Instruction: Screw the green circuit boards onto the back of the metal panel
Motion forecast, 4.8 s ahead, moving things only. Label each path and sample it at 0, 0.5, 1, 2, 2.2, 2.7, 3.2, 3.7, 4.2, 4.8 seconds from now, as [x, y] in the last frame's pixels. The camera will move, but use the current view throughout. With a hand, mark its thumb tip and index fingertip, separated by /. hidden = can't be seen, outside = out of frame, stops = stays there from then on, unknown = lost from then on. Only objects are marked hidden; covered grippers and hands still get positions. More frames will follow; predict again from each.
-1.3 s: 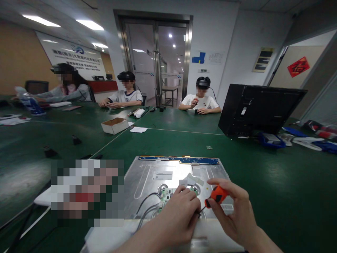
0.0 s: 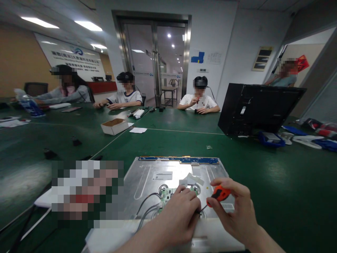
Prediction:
orange and black screwdriver: [216, 197] [208, 192] [217, 196] [208, 192] [216, 195] [212, 192] [209, 191] [215, 195] [219, 197] [208, 191]
right hand: [213, 199]/[219, 186] [216, 197]/[209, 182] [213, 198]/[219, 185] [214, 199]/[211, 182] [212, 198]/[218, 184] [214, 197]/[216, 182] [217, 196]/[212, 182] [214, 197]/[219, 185] [212, 200]/[224, 187] [215, 197]/[212, 180]

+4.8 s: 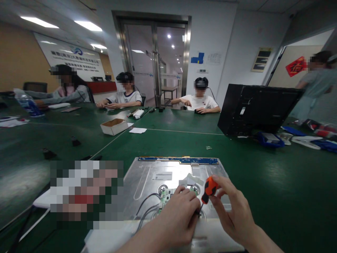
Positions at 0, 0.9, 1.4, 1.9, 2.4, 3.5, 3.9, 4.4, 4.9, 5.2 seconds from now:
left hand: [196, 220]/[202, 217] [196, 220]/[202, 216] [198, 218]/[202, 213] [196, 219]/[200, 213] [195, 222]/[201, 211] stops

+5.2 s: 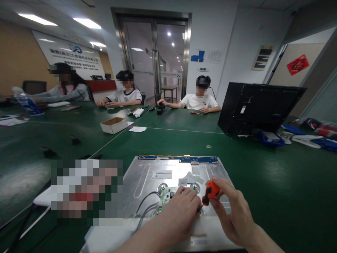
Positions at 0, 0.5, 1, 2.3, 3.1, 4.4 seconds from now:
right hand: [217, 199]/[211, 181] [214, 199]/[212, 182] [213, 198]/[215, 180] [212, 199]/[211, 181] [213, 202]/[209, 181] [209, 200]/[209, 183]

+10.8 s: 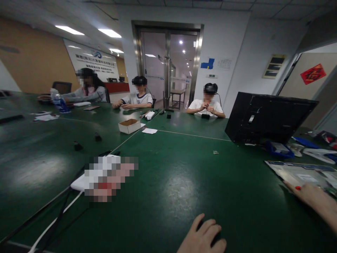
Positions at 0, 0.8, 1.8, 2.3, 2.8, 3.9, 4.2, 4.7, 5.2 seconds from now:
orange and black screwdriver: hidden [195, 219] [245, 210] [228, 211] [218, 206] [170, 179] [171, 182] [161, 196] [168, 180]
metal display panel: hidden [224, 205] [177, 202] stops
left hand: [224, 249]/[224, 244] [193, 225]/[189, 191] [133, 225]/[139, 196] [146, 199]/[152, 199] [153, 194]/[156, 199] [161, 181]/[163, 183] [162, 183]/[162, 186] [159, 183]/[160, 187] [159, 181]/[160, 185]

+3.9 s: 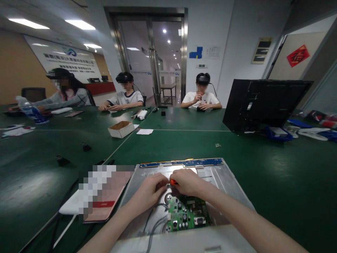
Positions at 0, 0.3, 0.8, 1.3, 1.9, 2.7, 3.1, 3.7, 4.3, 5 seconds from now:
orange and black screwdriver: [174, 182] [176, 186] [168, 204] [173, 184] [190, 231] [192, 176] [195, 192] [193, 216] [223, 198] [227, 179]
green circuit board: [188, 214] [188, 214] [188, 214] [188, 214] [185, 213] [186, 187] [188, 195] [185, 214] [192, 210] [192, 210]
left hand: [165, 187]/[168, 189] [167, 189]/[167, 192] [164, 189]/[165, 193] [163, 187]/[164, 192] [164, 187]/[165, 191] [164, 187]/[166, 189] [166, 185]/[166, 191] [167, 189]/[168, 190] [173, 215]/[173, 180] [172, 178]/[174, 175]
right hand: [171, 188]/[170, 181] [175, 188]/[173, 186] [165, 210]/[165, 209] [172, 188]/[170, 188] [192, 235]/[185, 217] [188, 178]/[188, 177] [190, 202]/[191, 195] [192, 227]/[193, 217] [212, 199]/[206, 182] [215, 178]/[209, 174]

